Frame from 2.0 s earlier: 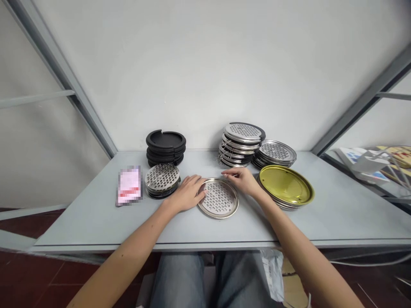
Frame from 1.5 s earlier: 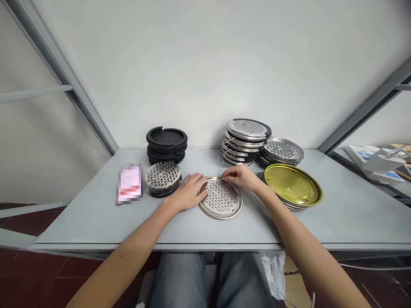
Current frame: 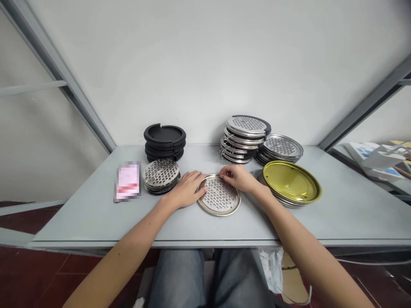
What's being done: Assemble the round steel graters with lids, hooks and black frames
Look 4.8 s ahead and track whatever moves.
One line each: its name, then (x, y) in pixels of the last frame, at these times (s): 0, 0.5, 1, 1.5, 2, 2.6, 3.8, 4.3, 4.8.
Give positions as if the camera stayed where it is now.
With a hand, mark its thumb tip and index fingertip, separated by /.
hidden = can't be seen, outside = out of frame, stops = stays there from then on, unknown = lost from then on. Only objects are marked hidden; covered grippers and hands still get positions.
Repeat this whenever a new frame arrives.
left hand: (207, 188)/(211, 177) (206, 188)/(211, 176) (204, 186)/(209, 177) (200, 188)/(207, 176) (198, 189)/(206, 176) (197, 187)/(206, 176) stops

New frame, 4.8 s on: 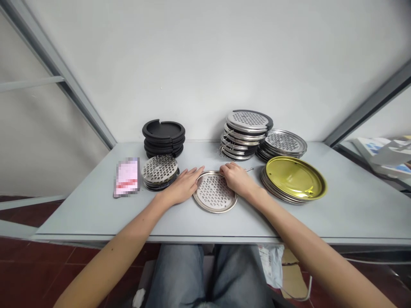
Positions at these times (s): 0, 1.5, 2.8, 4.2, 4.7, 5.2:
spiked steel grater disc: (215, 191) (216, 184) (214, 182) (187, 161) (159, 162) (159, 163)
left hand: (197, 182)/(205, 168) (198, 185)/(208, 173) (212, 212)/(206, 163) (201, 177)/(188, 136) (174, 170)/(157, 146) (175, 172)/(161, 151)
right hand: (225, 173)/(221, 174) (224, 171)/(221, 176) (226, 169)/(226, 175) (234, 155)/(232, 157) (232, 162)/(229, 164) (231, 163)/(229, 165)

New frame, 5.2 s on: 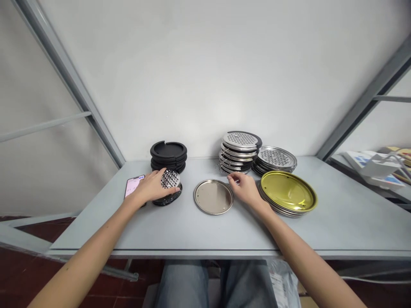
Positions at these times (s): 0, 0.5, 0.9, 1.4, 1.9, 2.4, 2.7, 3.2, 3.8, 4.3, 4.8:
round steel tray: (213, 197) (213, 197) (215, 194) (214, 185) (214, 179) stops
left hand: (178, 188)/(166, 169) (211, 213)/(213, 191) (214, 217)/(208, 180) (214, 211)/(203, 172) (213, 203)/(193, 168) (208, 199)/(193, 168) (207, 198)/(194, 168) (210, 202)/(195, 170) (213, 203)/(198, 171) (211, 201)/(196, 170) (210, 200)/(196, 169)
right hand: (229, 178)/(227, 180) (226, 183)/(223, 180) (223, 184)/(219, 179) (228, 175)/(226, 168) (232, 173)/(231, 165) stops

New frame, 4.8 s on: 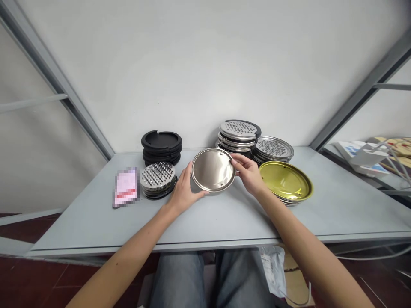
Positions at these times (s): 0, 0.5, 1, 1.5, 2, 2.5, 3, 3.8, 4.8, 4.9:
round steel tray: (213, 169) (280, 174) (283, 176) (286, 179) stops
black round frame: (241, 131) (241, 131) (241, 131) (241, 131) (241, 131) (241, 131) (242, 128) (213, 184) (212, 179) (212, 178)
perforated steel lid: (238, 128) (238, 128) (238, 128) (238, 128) (238, 128) (238, 128) (239, 125) (210, 182) (210, 175) (209, 172)
round steel tray with spiked disc: hidden hidden hidden hidden hidden hidden (239, 129) (210, 187) (211, 178) (209, 176)
left hand: (207, 191)/(192, 160) (205, 188)/(199, 165) (201, 186)/(202, 176) (201, 186)/(204, 180) (201, 187)/(208, 187) (202, 186)/(206, 188) (201, 186)/(205, 189) (209, 197)/(210, 179) (202, 185)/(203, 175) (199, 182)/(199, 173)
right hand: (232, 161)/(228, 155) (296, 160)/(295, 155) unknown

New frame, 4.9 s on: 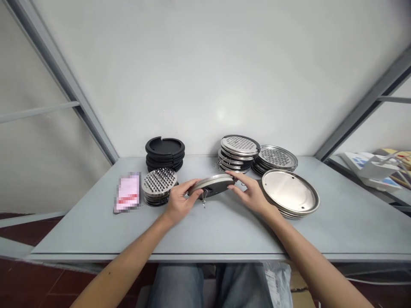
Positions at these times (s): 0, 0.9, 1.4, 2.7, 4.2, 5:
black round frame: (213, 187) (223, 186) (266, 159) (171, 142) (165, 145) (165, 145)
perforated steel lid: (211, 181) (214, 187) (206, 175) (209, 197) stops
round steel tray with spiked disc: (211, 184) (214, 190) (207, 178) (209, 201) stops
left hand: (200, 190)/(201, 181) (204, 199)/(212, 185) (192, 189)/(195, 177) (165, 148)/(163, 139) unknown
right hand: (229, 187)/(226, 173) (235, 188)/(229, 174) (285, 164)/(289, 154) (183, 148)/(180, 145) (179, 141)/(176, 142) (180, 140)/(184, 141)

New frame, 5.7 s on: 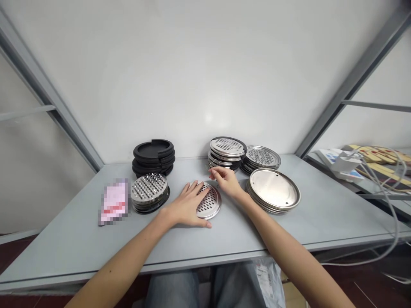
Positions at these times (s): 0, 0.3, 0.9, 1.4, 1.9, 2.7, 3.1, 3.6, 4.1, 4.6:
perforated steel lid: (201, 199) (198, 186) (202, 180) (203, 179) (207, 165) (278, 139) (264, 151) (264, 156) stops
round steel tray with spiked disc: (201, 203) (198, 191) stops
left hand: (210, 229)/(211, 188) (207, 205)/(211, 189) (201, 190)/(206, 179) (197, 188)/(201, 180) (193, 195)/(195, 187) (195, 195)/(195, 199) (192, 193)/(193, 199) (195, 197)/(195, 201) (202, 208)/(199, 184) (203, 209)/(195, 181)
right hand: (213, 171)/(209, 173) (208, 179)/(203, 175) (213, 176)/(207, 170) (214, 178)/(208, 174) (222, 170)/(221, 167) (289, 150)/(295, 149) (274, 152)/(275, 155) (272, 158)/(278, 155) (241, 171)/(236, 165) (209, 185)/(206, 185)

